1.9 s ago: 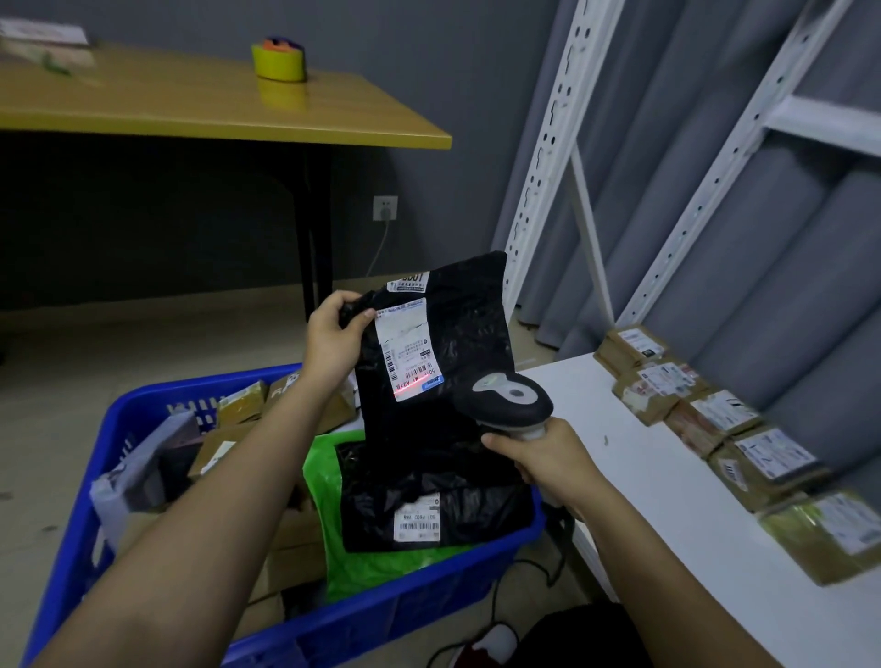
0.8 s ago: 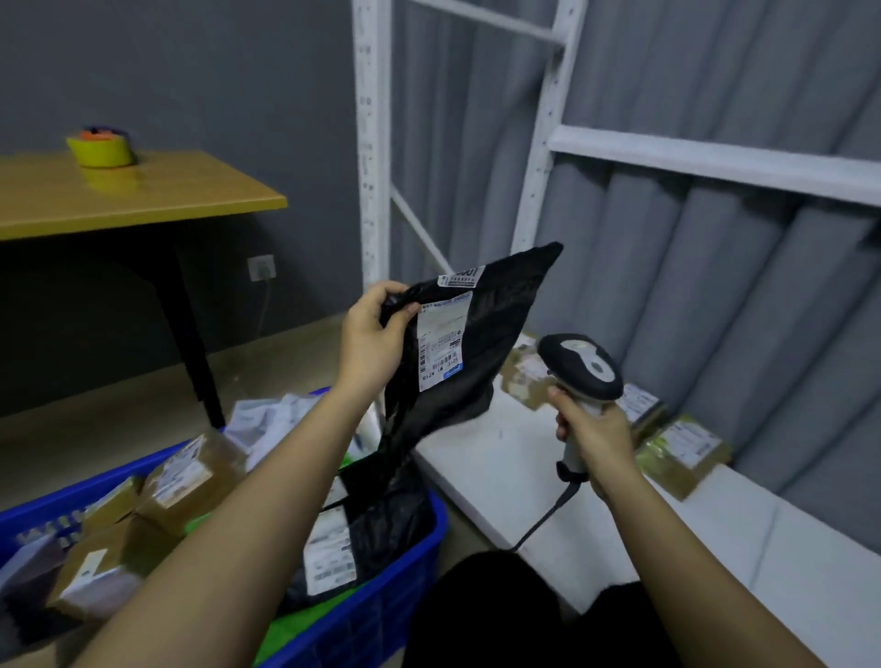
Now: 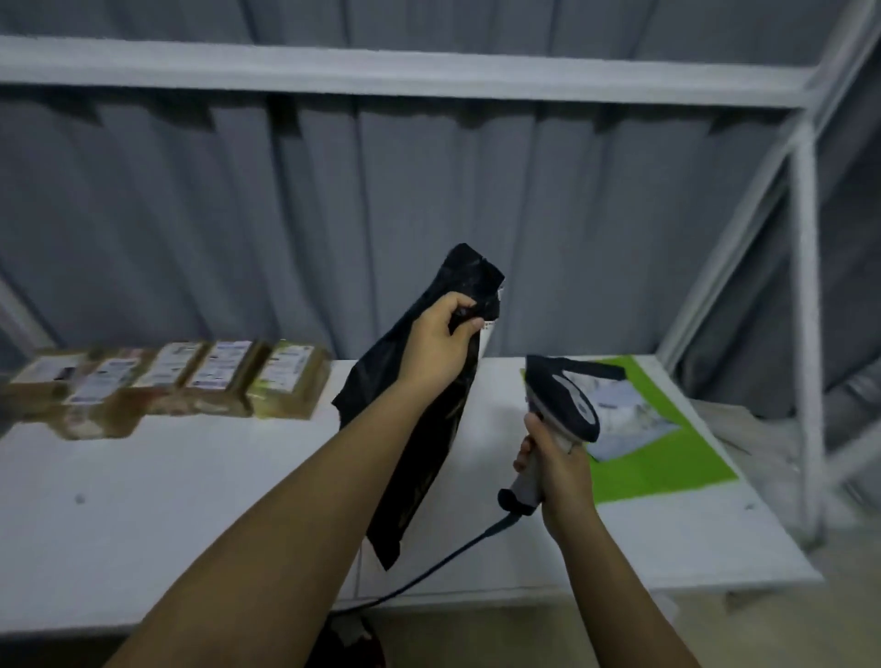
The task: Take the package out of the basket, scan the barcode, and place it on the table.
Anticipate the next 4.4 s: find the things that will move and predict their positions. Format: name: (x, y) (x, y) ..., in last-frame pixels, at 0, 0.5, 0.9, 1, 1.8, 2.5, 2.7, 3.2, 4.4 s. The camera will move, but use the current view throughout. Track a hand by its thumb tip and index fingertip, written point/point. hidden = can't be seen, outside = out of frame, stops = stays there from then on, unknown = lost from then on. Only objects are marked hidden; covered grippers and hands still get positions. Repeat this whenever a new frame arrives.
handheld barcode scanner: (556, 416) (679, 438) (650, 440) (643, 437) (526, 403) outside outside outside outside
large black plastic mailer: (420, 406) (648, 351) (621, 390) (609, 404) (653, 420) stops
left hand: (480, 318)/(479, 310) (594, 291)/(593, 288) (551, 331)/(547, 337) (552, 343)/(551, 341) (457, 384)/(466, 377) outside outside outside outside
right hand: (525, 417)/(525, 424) (647, 428)/(645, 435) (624, 428)/(620, 432) (616, 428)/(614, 430) (501, 407)/(503, 407) outside outside outside outside

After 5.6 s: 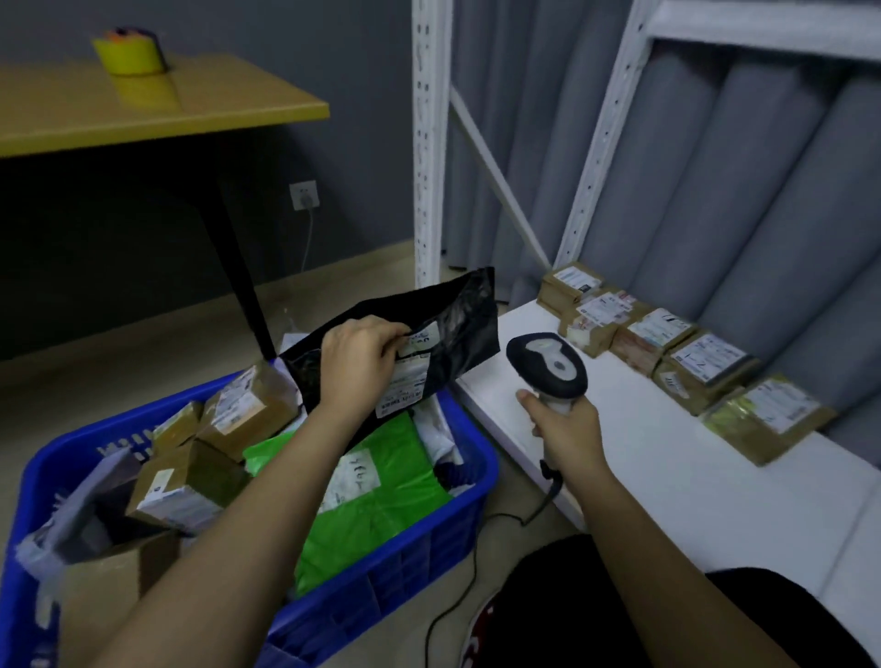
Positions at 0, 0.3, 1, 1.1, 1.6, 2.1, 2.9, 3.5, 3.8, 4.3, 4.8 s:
handheld barcode scanner: (549, 379) (781, 390) outside outside outside outside (415, 441) (367, 482) (372, 472) (428, 442) (441, 459)
glossy black mailer with two labels: (406, 351) (555, 337) outside outside outside stops
cardboard box marked 2-11: (251, 558) (251, 558) (251, 558) (251, 558) (251, 558) (251, 558) (251, 558) (249, 553) (206, 515) (323, 522) (357, 508)
left hand: (399, 339)/(405, 333) (584, 324)/(596, 315) outside outside outside outside (260, 534)/(254, 519) (261, 593)/(226, 535) (165, 528)/(157, 530) (270, 520)/(260, 502) (294, 493)/(308, 486)
right hand: (522, 392)/(532, 392) (734, 389)/(733, 403) outside outside outside outside (400, 463)/(408, 470) (358, 505)/(364, 505) (364, 496)/(372, 501) (396, 456)/(410, 440) (401, 483)/(416, 467)

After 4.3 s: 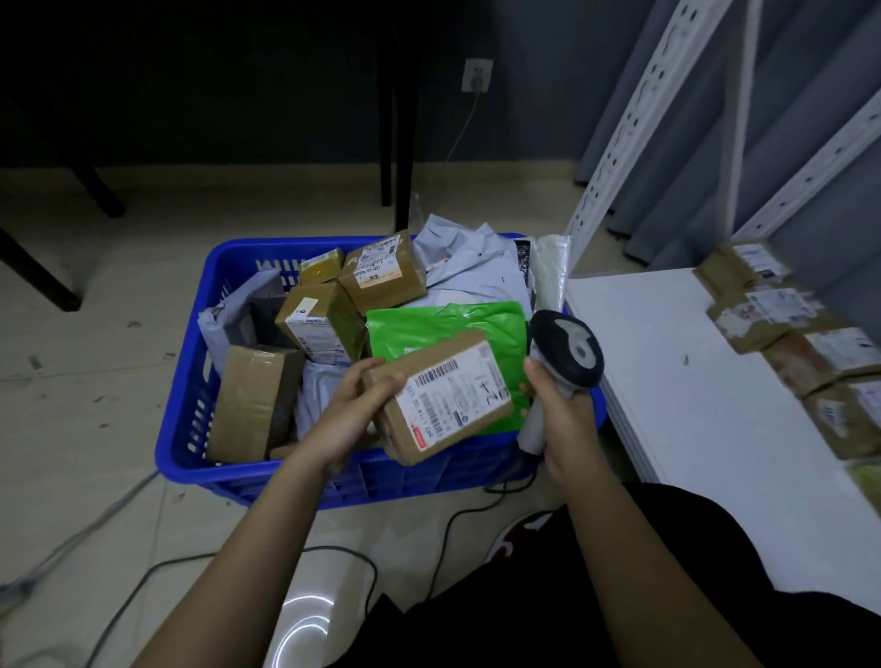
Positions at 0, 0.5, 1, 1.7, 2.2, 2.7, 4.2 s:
handheld barcode scanner: (559, 364) (559, 385) (531, 389) (559, 373) (529, 405) (545, 396) outside
cardboard box marked 2-11: (440, 395) (469, 396) (455, 420) (445, 361) (418, 349) (428, 351) outside
left hand: (401, 375)/(390, 357) (426, 360)/(429, 360) (447, 344)/(397, 340) (455, 380)/(407, 327) (421, 381)/(392, 327) (436, 381)/(403, 327) outside
right hand: (525, 365)/(537, 356) (516, 391)/(529, 383) (486, 411)/(504, 397) (527, 385)/(533, 389) (502, 429)/(521, 443) (517, 417)/(536, 436) outside

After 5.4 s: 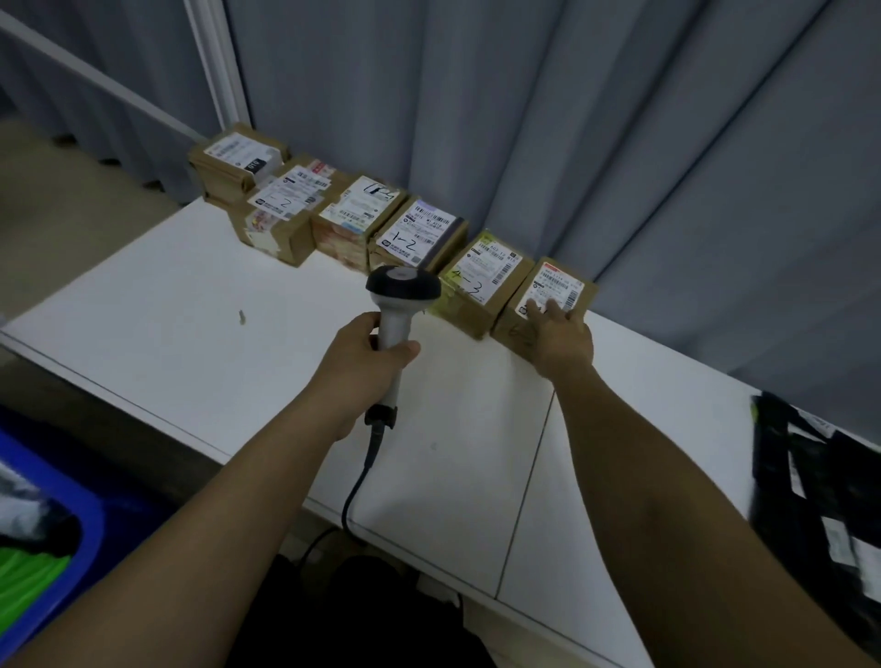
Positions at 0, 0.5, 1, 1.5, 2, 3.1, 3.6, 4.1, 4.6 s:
handheld barcode scanner: (398, 311) (392, 313) (392, 306) (416, 289) (50, 395) outside (440, 257) (476, 338) (407, 375)
green plastic mailer: (25, 581) (25, 581) (25, 581) (25, 581) (25, 581) outside (264, 370) (367, 426) (344, 417)
left hand: (415, 336)/(402, 324) (412, 341)/(399, 328) (409, 332)/(397, 319) (434, 326)/(418, 301) (71, 543)/outside outside (73, 270)/(66, 226) (298, 384)/(265, 313) (299, 332)/(284, 347)
right hand: (532, 343)/(535, 296) (471, 333)/(475, 293) (519, 327)/(541, 294) (443, 311)/(427, 307) (24, 463)/(38, 416) outside (336, 299)/(389, 271) (422, 364)/(448, 352) (397, 405)/(410, 386)

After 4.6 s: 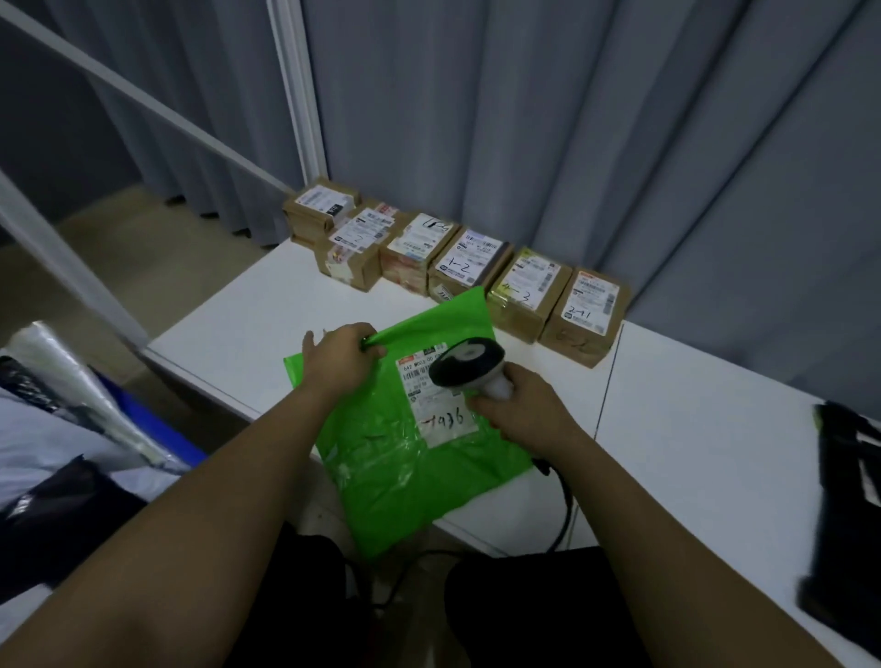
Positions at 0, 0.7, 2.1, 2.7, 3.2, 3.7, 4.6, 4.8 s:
handheld barcode scanner: (475, 373) (521, 381) (405, 340) (686, 376) (766, 399) (615, 346) (6, 525) (17, 517)
green plastic mailer: (413, 420) (408, 421) (435, 432) outside outside outside stops
small matte black mailer: (62, 530) (62, 530) (62, 530) (62, 530) (62, 530) (62, 530) (77, 559) (90, 558)
left hand: (382, 342)/(371, 354) (372, 342)/(362, 355) (412, 365)/(404, 347) (687, 416)/(673, 378) (772, 435)/(743, 392) (609, 403)/(621, 354) outside outside
right hand: (468, 399)/(477, 384) (498, 411)/(535, 425) (470, 413)/(478, 395) outside outside (601, 392)/(577, 347) (11, 566)/(36, 529) (28, 563)/(42, 536)

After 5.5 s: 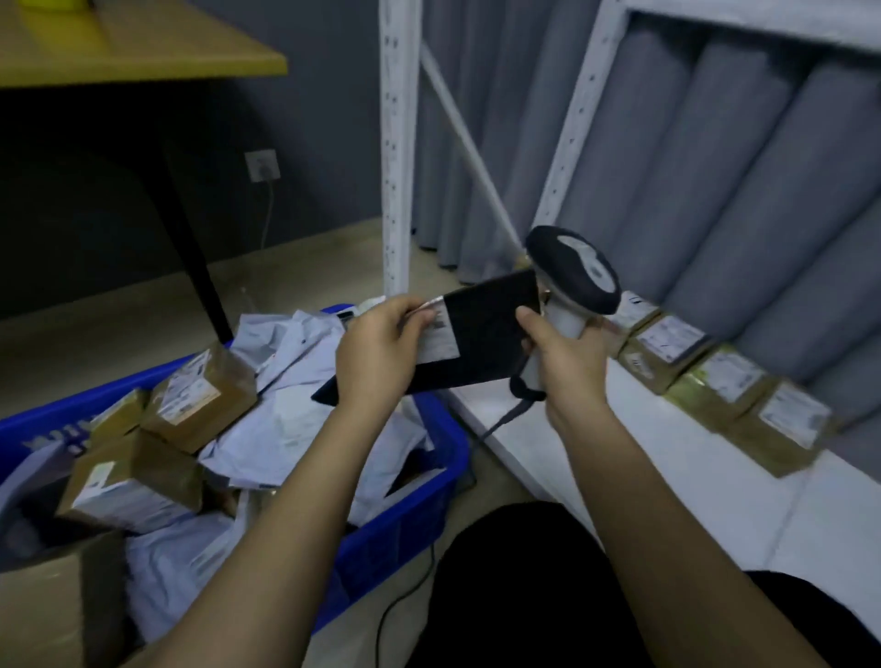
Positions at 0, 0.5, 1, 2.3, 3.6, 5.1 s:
handheld barcode scanner: (569, 292) (850, 393) (832, 423) (759, 435) (635, 373) outside
small matte black mailer: (461, 337) (675, 435) (676, 459) (647, 435) (611, 444) outside
left hand: (425, 304)/(430, 305) (643, 378)/(628, 382) (654, 396)/(648, 400) (626, 372)/(606, 353) (639, 397)/(629, 377) outside
right hand: (520, 309)/(544, 303) (781, 396)/(806, 397) (773, 428)/(803, 435) (732, 447)/(734, 455) (635, 445)/(642, 449) outside

